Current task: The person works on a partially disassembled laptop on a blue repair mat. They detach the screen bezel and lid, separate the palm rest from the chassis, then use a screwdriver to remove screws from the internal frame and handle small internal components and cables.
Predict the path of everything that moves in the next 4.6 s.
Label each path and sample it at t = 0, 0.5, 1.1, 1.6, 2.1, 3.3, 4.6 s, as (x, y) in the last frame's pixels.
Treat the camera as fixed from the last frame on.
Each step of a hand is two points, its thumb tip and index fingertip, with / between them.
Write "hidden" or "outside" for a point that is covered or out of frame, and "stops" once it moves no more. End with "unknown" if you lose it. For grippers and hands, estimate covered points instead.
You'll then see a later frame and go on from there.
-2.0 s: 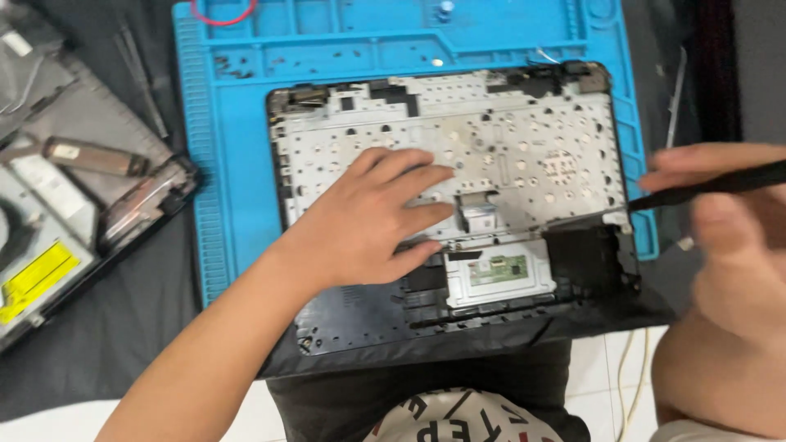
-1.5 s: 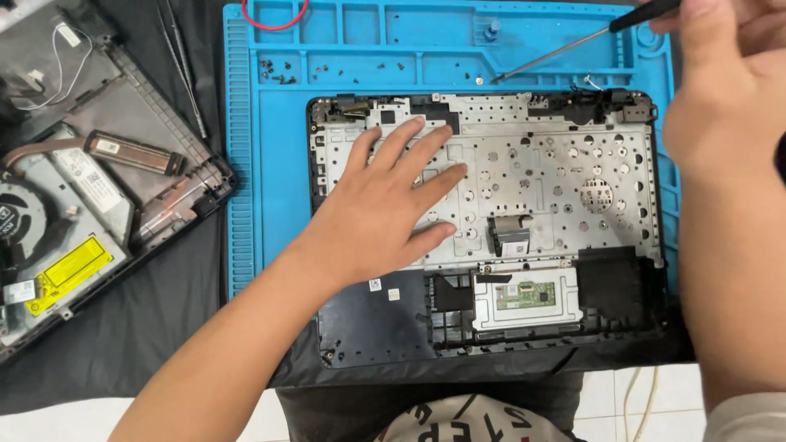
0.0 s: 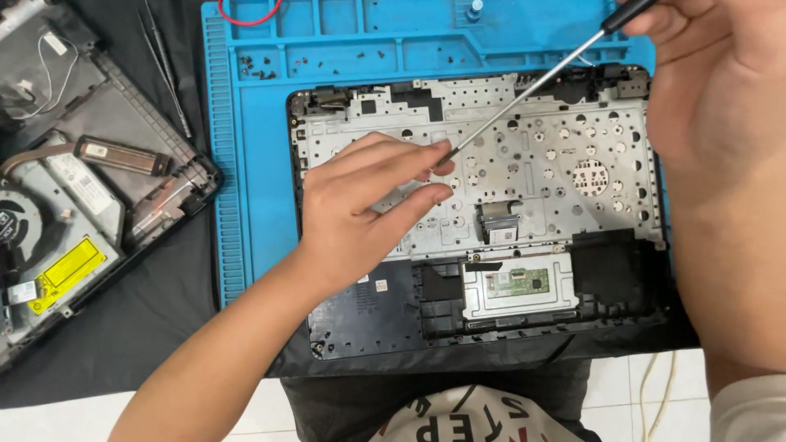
black-handled screwdriver: hidden hidden (575, 131) (554, 181) (550, 237) (530, 253) (535, 261)
small silver screw: (438, 165) (429, 187) (434, 188) (449, 214) hidden hidden hidden
left hand: (446, 193)/(449, 145) (440, 191)/(435, 170) (445, 196)/(443, 176) (453, 224)/(452, 212) (449, 278)/(458, 216) (448, 267)/(464, 224) (448, 267)/(464, 225)

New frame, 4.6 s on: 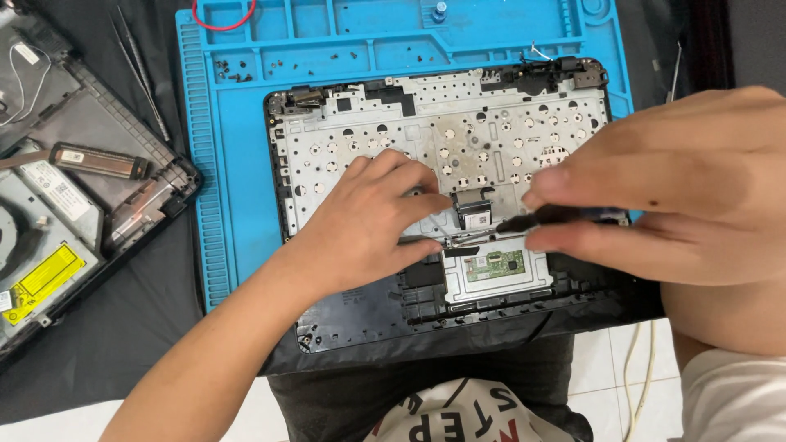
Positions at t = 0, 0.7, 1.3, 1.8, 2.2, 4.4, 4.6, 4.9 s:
black-handled screwdriver: (504, 227) (508, 236) (502, 238) (487, 234) hidden hidden hidden hidden
left hand: (432, 252)/(444, 211) (429, 263)/(443, 248) (430, 262)/(443, 249) (432, 264)/(444, 248) (430, 258)/(441, 245) (318, 150)/(286, 84) (334, 154)/(306, 81) (338, 143)/(322, 88)
right hand: (556, 234)/(553, 168) (548, 253)/(534, 207) (553, 262)/(537, 213) (533, 251)/(509, 203) (502, 265)/(490, 245) unknown

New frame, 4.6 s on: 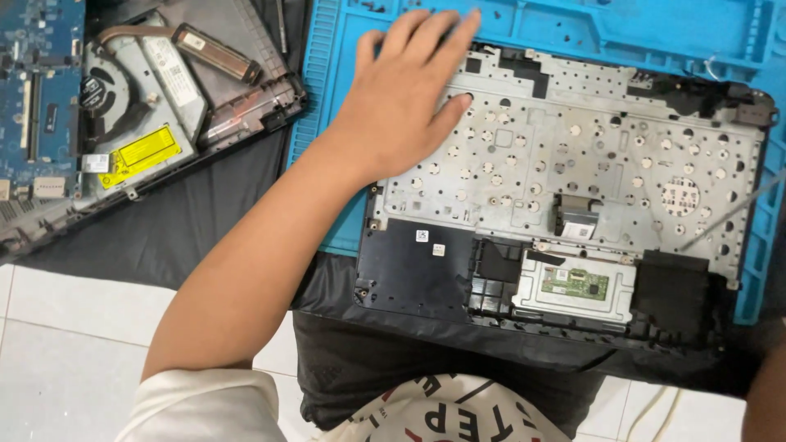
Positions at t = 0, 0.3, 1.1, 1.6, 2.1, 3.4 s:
black-handled screwdriver: hidden hidden (779, 24) (765, 66) (699, 77) hidden
small black screw: hidden hidden (608, 50) (582, 92) (554, 140) hidden
left hand: (462, 101)/(471, 9) (470, 91)/(480, 24) (493, 92)/(502, 14) (504, 91)/(529, 31) (557, 127)/(568, 104) (518, 74)/(536, 52)

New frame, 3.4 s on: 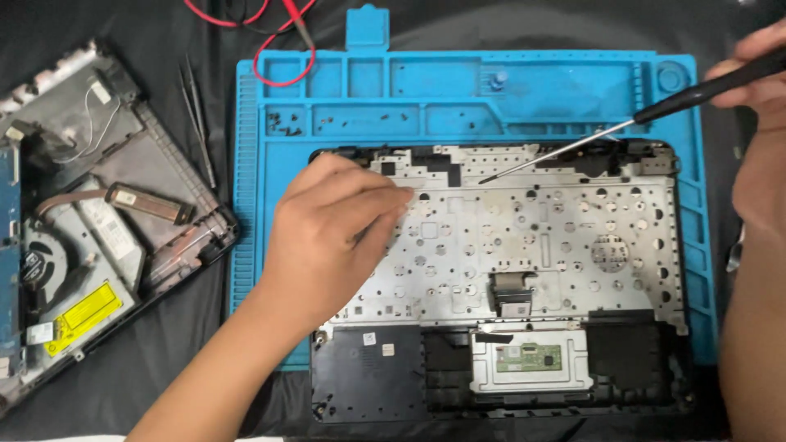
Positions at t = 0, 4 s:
left hand: (400, 211)/(407, 194) (445, 211)/(420, 189)

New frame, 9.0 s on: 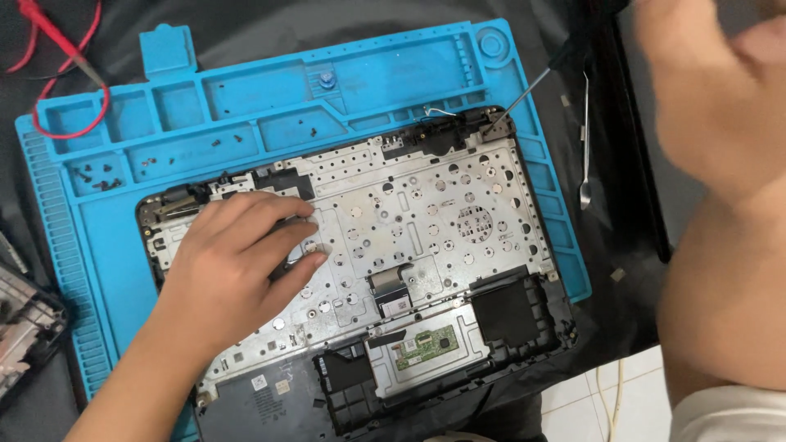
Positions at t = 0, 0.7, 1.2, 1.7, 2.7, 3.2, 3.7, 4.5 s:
black-handled screwdriver: (553, 65) (568, 68) (569, 70) (571, 76) hidden hidden hidden (238, 79)
left hand: (317, 257)/(309, 233) (320, 255)/(311, 230) (321, 258)/(313, 232) (322, 258)/(314, 232) (326, 265)/(310, 240) (339, 278)/(315, 265) (331, 286)/(311, 267) (335, 291)/(317, 270)
right hand: (721, 75)/(689, 78) (748, 91)/(722, 94) unknown

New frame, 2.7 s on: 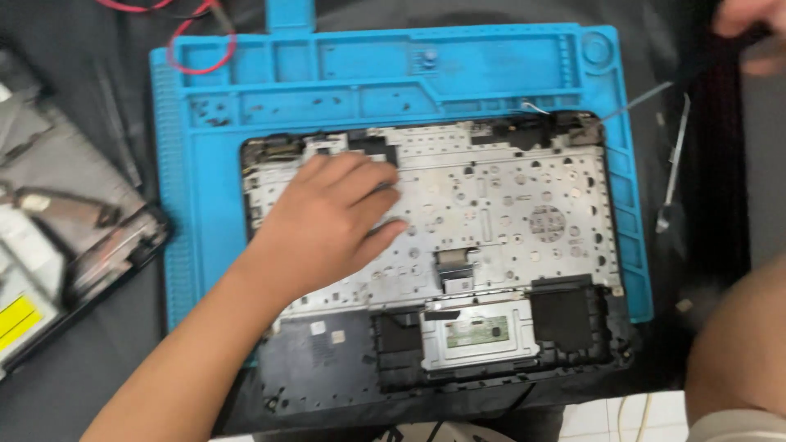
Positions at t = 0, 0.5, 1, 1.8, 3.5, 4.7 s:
black-handled screwdriver: hidden hidden hidden (350, 47) (304, 9) (310, 14)
left hand: (400, 228)/(390, 203) (408, 243)/(388, 227) (400, 250)/(383, 230) (403, 254)/(387, 233) (173, 139)/(189, 129) (211, 132)/(192, 126)

